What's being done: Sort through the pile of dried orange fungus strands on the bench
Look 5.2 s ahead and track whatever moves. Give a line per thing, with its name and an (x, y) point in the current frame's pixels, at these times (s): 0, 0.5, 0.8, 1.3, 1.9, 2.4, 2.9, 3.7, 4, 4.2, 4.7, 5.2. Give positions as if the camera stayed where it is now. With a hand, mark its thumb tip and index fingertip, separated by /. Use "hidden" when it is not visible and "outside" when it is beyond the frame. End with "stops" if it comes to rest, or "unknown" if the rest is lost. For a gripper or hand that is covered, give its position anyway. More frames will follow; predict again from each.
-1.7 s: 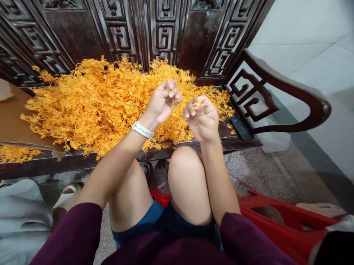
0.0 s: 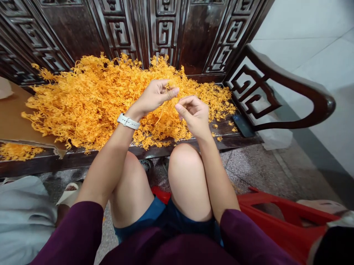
branched sprig of orange fungus strands: (171, 102) (174, 99) (173, 100) (174, 101) (166, 96) (174, 96) (165, 94) (168, 94) (171, 97) (166, 95) (175, 102) (184, 107)
left hand: (185, 90)/(171, 96) (186, 106)/(177, 103) (186, 99)/(175, 104) (183, 89)/(174, 100) (177, 78)/(171, 86) (187, 89)/(181, 96) (173, 74)/(171, 83) (182, 84)/(174, 97) (182, 78)/(176, 95) (169, 69)/(174, 86) (185, 102)/(185, 93) (186, 118)/(189, 110)
right hand: (176, 105)/(179, 105) (184, 100)/(186, 97) (185, 100)/(185, 100) (205, 100)/(200, 102) (220, 88)/(202, 93) (182, 99)/(187, 101) (217, 97)/(209, 102) (189, 95)/(193, 96) (195, 93)/(193, 102) (211, 96)/(207, 105) (209, 88)/(204, 95) (195, 93)/(192, 103)

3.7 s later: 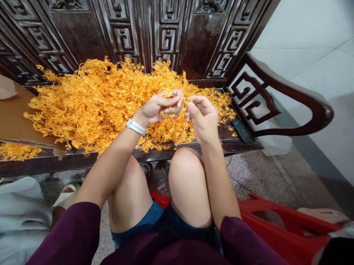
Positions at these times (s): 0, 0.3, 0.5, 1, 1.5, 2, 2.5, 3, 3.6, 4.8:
branched sprig of orange fungus strands: (170, 100) (173, 103) (168, 100) (177, 108) (185, 113) (174, 121) (164, 134) (170, 90) (178, 100) (180, 103)
left hand: (184, 90)/(176, 103) (184, 85)/(177, 101) (172, 75)/(176, 92) (187, 108)/(186, 99) (187, 124)/(190, 115) (177, 125)/(177, 127) (175, 92)/(160, 107) (172, 87)/(170, 73) (188, 97)/(183, 87) (190, 100)/(185, 91)
right hand: (191, 101)/(194, 103) (197, 100)/(195, 108) (212, 104)/(208, 112) (210, 95)/(205, 101) (197, 100)/(194, 109) (189, 103)/(191, 112) (228, 97)/(230, 107) (209, 100)/(209, 106) (187, 104)/(190, 104) (187, 104)/(189, 108)

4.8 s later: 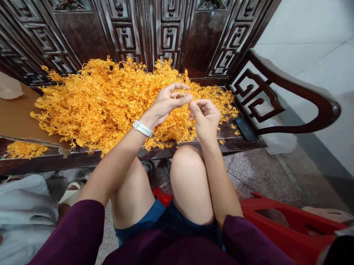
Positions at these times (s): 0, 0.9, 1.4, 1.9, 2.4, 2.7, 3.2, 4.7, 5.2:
branched sprig of orange fungus strands: (183, 101) (163, 89) (171, 99) (175, 99) (191, 103) (192, 114) (187, 114) (169, 101) (178, 105)
left hand: (192, 97)/(187, 89) (163, 75)/(161, 76) (156, 69)/(158, 67) (162, 69)/(162, 73) (194, 101)/(182, 106) (195, 131)/(188, 120) (192, 107)/(189, 106) (178, 89)/(171, 97) (190, 98)/(181, 104)
right hand: (190, 102)/(192, 106) (202, 114)/(193, 113) (181, 114)/(183, 101) (177, 113)/(179, 105) (199, 106)/(200, 100) (198, 103)/(206, 93) (195, 103)/(200, 105) (234, 98)/(225, 93) (186, 108)/(189, 109)

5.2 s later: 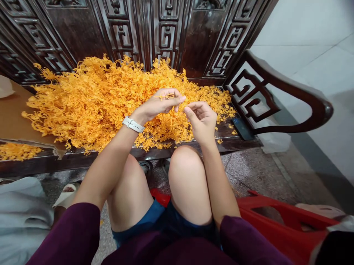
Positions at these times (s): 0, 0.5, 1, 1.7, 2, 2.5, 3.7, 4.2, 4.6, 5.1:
branched sprig of orange fungus strands: (176, 105) (177, 122) (179, 126) (167, 104) (170, 107) (180, 117) (176, 106) (179, 105) (168, 94) (163, 90)
left hand: (189, 98)/(179, 104) (189, 107)/(180, 115) (194, 111)/(182, 116) (174, 90)/(168, 96) (177, 88)/(170, 95) (193, 117)/(185, 122) (181, 102)/(178, 100) (190, 103)/(183, 106) (180, 90)/(173, 93) (170, 83)/(169, 85)
right hand: (184, 108)/(187, 109) (193, 114)/(195, 107) (209, 121)/(210, 118) (213, 99)/(201, 99) (181, 110)/(180, 113) (193, 104)/(193, 111) (210, 99)/(203, 104) (194, 105)/(193, 107) (184, 125)/(184, 127) (222, 99)/(200, 100)

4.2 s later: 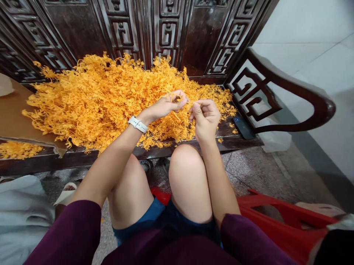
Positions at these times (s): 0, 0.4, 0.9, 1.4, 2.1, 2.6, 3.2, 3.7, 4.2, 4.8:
branched sprig of orange fungus strands: (180, 103) (168, 92) (163, 88) (175, 106) (152, 88) (165, 94) (179, 103) (185, 110) (184, 112) (179, 107)
left hand: (190, 101)/(183, 104) (181, 88)/(174, 91) (170, 81)/(169, 83) (186, 97)/(187, 103) (155, 67)/(161, 76) (170, 80)/(171, 84) (190, 102)/(190, 95) (196, 105)/(182, 117) (191, 115)/(182, 120) (185, 86)/(182, 102)
right hand: (195, 103)/(194, 105) (185, 123)/(185, 125) (223, 97)/(201, 98) (177, 110)/(184, 104) (191, 171)/(181, 163) (197, 100)/(194, 99) (197, 102)/(198, 107) (195, 103)/(198, 104) (199, 106)/(204, 109) (214, 125)/(212, 123)

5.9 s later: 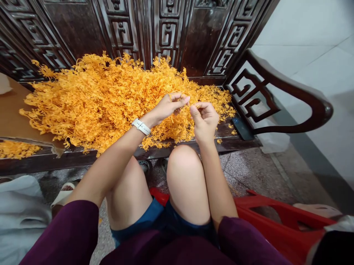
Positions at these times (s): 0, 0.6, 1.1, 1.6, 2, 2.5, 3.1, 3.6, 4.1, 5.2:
branched sprig of orange fungus strands: (181, 103) (162, 97) (176, 100) (177, 102) (174, 102) (164, 92) (179, 101) (181, 103) (154, 83) (230, 116)
left hand: (194, 98)/(185, 107) (167, 83)/(165, 88) (183, 94)/(178, 94) (184, 99)/(180, 101) (179, 100)/(178, 100) (173, 85)/(169, 90) (194, 97)/(183, 102) (190, 96)/(185, 98) (155, 65)/(160, 79) (173, 106)/(182, 100)
right hand: (190, 106)/(192, 108) (185, 169)/(181, 161) (192, 103)/(187, 107) (184, 109)/(189, 108) (177, 117)/(182, 117) (217, 100)/(212, 95) (182, 107)/(182, 113) (191, 106)/(191, 112) (203, 131)/(195, 135) (235, 133)/(234, 138)

